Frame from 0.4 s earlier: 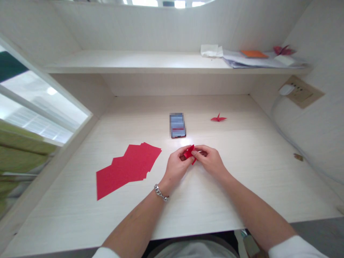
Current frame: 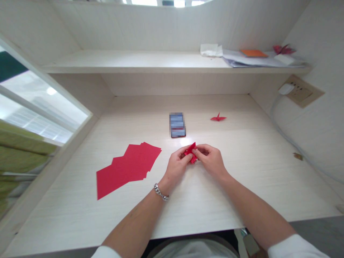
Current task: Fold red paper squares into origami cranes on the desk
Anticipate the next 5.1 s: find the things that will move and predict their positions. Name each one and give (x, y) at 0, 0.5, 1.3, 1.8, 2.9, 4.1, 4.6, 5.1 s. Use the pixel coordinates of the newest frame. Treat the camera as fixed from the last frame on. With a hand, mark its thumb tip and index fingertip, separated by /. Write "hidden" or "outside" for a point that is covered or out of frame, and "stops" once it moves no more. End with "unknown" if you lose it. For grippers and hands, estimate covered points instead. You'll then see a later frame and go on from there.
left hand: (194, 155)/(195, 146) (197, 158)/(195, 149) (198, 163)/(194, 148) (195, 158)/(194, 150) (195, 157)/(196, 156) (193, 160)/(193, 163) (194, 154)/(194, 148) (189, 150)/(191, 148)

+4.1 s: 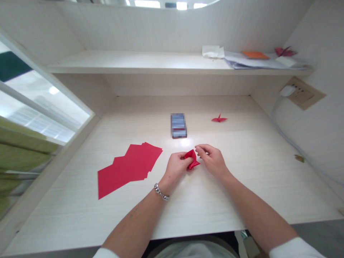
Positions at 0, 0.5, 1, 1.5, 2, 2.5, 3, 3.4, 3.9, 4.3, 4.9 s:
left hand: (194, 161)/(194, 164) (195, 155)/(195, 148) (190, 151)/(192, 148) (193, 156)/(195, 151) (193, 156)/(196, 150) (194, 159)/(196, 152) (195, 156)/(197, 151) (194, 155)/(197, 151) (196, 156)/(195, 152) stops
right hand: (198, 149)/(195, 149) (194, 155)/(191, 150) stops

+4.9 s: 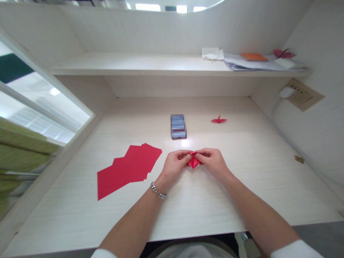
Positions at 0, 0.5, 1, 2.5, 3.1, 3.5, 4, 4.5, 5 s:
partly folded red origami paper: (194, 160) (193, 160) (193, 161) (196, 166) (196, 166) (196, 167) (195, 163) (194, 161) (194, 158)
left hand: (194, 156)/(194, 153) (194, 155)/(194, 153) (196, 159)/(196, 156) (199, 160)/(198, 163) (199, 161)/(198, 163) (199, 162)/(199, 164) (197, 160)/(196, 157) (196, 160)/(195, 155) (193, 157)/(193, 154)

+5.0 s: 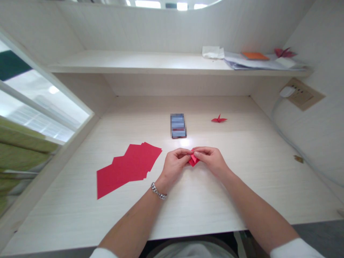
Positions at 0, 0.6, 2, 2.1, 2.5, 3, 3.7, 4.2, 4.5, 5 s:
left hand: (193, 156)/(193, 153) (194, 155)/(191, 148) (200, 163)/(195, 152) (200, 164)/(195, 153) (194, 155)/(189, 149) (191, 156)/(189, 149) (194, 156)/(191, 149) (191, 155)/(189, 146) (192, 153)/(190, 148) (192, 154)/(191, 143)
right hand: (195, 154)/(193, 152) (195, 155)/(197, 153) (197, 153)/(199, 147) (196, 154)/(198, 147) (195, 154)/(196, 147) (197, 151)/(197, 155) (196, 152)/(197, 151) (193, 156)/(191, 154) stops

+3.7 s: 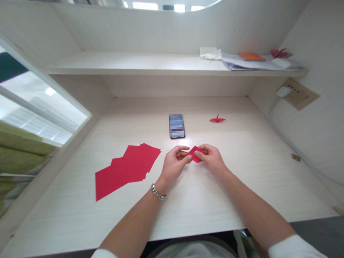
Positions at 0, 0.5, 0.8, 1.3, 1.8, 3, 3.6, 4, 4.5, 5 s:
partly folded red origami paper: (196, 154) (192, 154) (192, 152) (191, 152) (192, 153) (188, 157) (188, 159) (189, 158) (191, 158) (192, 157)

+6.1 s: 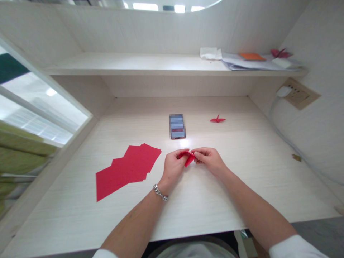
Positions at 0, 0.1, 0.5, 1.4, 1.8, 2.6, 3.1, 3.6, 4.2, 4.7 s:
left hand: (190, 153)/(191, 150) (191, 153)/(192, 151) (192, 155)/(195, 157) (196, 158)/(198, 158) (195, 157)/(197, 156) (196, 157)/(193, 147) (196, 159)/(192, 147) (197, 161)/(193, 147) (198, 163)/(196, 149) (198, 165)/(197, 151)

